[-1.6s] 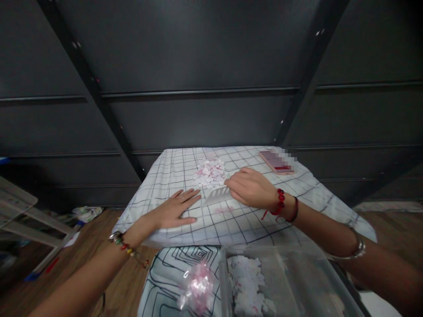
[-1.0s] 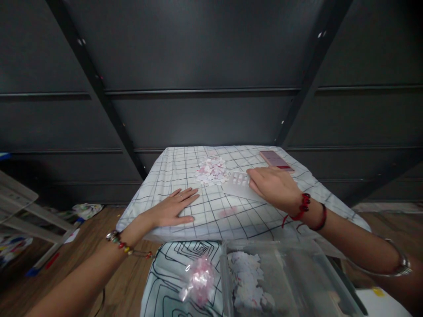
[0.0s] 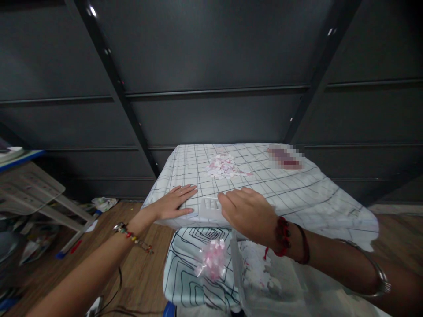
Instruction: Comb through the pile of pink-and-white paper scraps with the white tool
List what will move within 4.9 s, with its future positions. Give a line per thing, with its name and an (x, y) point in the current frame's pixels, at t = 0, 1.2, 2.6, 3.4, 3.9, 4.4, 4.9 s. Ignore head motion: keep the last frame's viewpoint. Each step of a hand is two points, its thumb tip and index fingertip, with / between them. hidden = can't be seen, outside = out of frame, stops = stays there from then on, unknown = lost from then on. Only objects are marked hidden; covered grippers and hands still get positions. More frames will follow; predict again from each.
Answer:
white slotted plastic scraper: (214, 210) (254, 155) (254, 162) (261, 157) (254, 163) (254, 161) (257, 163)
right hand: (225, 202)/(223, 206) (259, 145)/(255, 144) (262, 151)/(257, 152) (270, 146)/(266, 147) (263, 153)/(260, 154) (263, 153)/(260, 155) (266, 152)/(264, 156)

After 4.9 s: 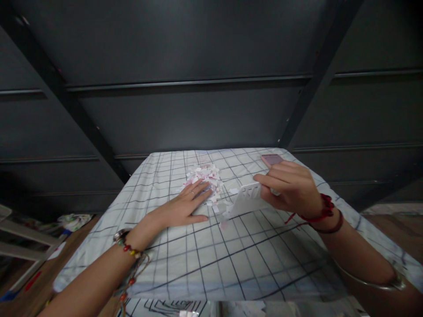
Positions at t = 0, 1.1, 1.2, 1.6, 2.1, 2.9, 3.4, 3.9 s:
white slotted plastic scraper: (247, 200) (244, 202) (245, 198) (245, 197) (240, 197) (248, 214) (241, 224) (234, 220)
right hand: (261, 183)/(257, 186) (256, 185)/(253, 186) (258, 183)/(254, 184) (259, 182)/(254, 184) (255, 185)/(250, 185) (262, 197)/(254, 199) (253, 220)/(247, 218) (251, 215)/(242, 213)

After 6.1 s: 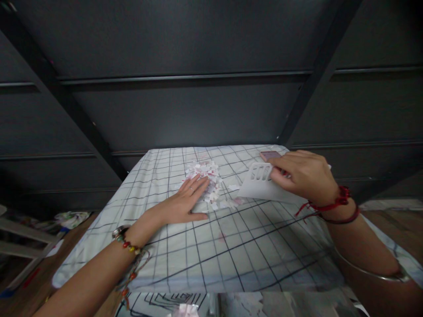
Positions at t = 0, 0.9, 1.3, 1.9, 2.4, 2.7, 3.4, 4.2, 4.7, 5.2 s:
white slotted plastic scraper: (263, 184) (263, 186) (263, 191) (260, 199) (262, 195) (261, 192) (260, 204) (265, 208) (266, 200) (270, 183)
right hand: (275, 167)/(269, 168) (273, 168)/(268, 172) (271, 172)/(266, 176) (266, 177)/(262, 184) (271, 174)/(264, 178) (270, 173)/(266, 178) (264, 180)/(264, 189) (265, 184)/(264, 191) (269, 177)/(268, 183) (276, 166)/(271, 168)

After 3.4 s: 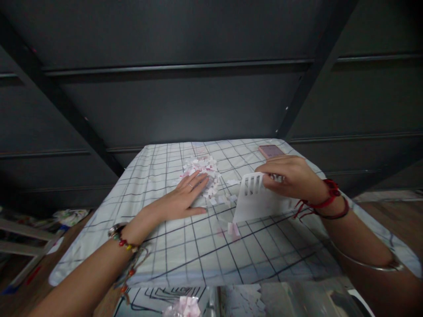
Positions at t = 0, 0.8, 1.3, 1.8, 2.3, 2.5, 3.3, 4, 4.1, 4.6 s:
white slotted plastic scraper: (259, 198) (264, 203) (265, 194) (269, 177) (266, 181) (271, 178) (266, 199) (260, 183) (259, 182) (256, 183)
right hand: (263, 174)/(263, 183) (264, 178)/(263, 185) (268, 171)/(267, 177) (275, 160)/(270, 162) (275, 161)/(273, 167) (279, 158)/(276, 160) (269, 172)/(266, 179) (271, 164)/(267, 168) stops

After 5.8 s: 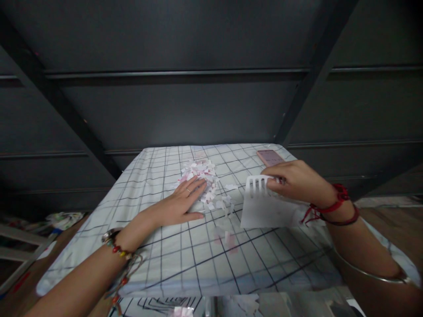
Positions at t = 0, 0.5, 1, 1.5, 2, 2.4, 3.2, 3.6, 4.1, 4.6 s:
white slotted plastic scraper: (268, 203) (254, 206) (253, 204) (252, 213) (259, 212) (255, 208) (250, 200) (252, 200) (248, 193) (255, 188)
left hand: (204, 218)/(211, 186) (204, 218)/(211, 186) (206, 218)/(215, 192) (209, 222)/(218, 208) (207, 221)/(215, 208) stops
right hand: (269, 178)/(270, 186) (260, 182)/(258, 190) (259, 183)/(257, 191) (253, 189)/(257, 197) (257, 187)/(259, 194) (258, 185)/(258, 192) (256, 180)/(255, 186) (259, 179)/(259, 188) (257, 176)/(255, 181) (269, 169)/(262, 174)

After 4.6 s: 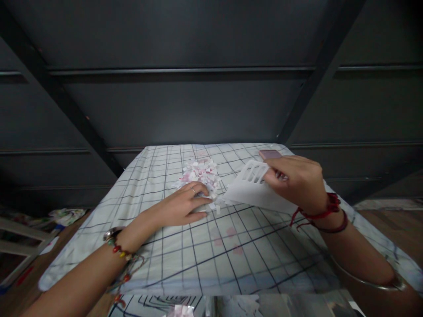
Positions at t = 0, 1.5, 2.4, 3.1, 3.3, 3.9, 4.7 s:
white slotted plastic scraper: (258, 188) (237, 198) (243, 203) (265, 238) (244, 250) (224, 266) (161, 275)
left hand: (207, 216)/(215, 204) (203, 226)/(211, 195) (201, 230)/(209, 183) (179, 256)/(187, 201) (150, 260)/(162, 217) unknown
right hand: (272, 169)/(265, 173) (252, 188)/(245, 188) (259, 194)/(252, 193) (304, 256)/(278, 248) (274, 270)/(261, 268) (227, 263)/(231, 257) (158, 270)/(171, 259)

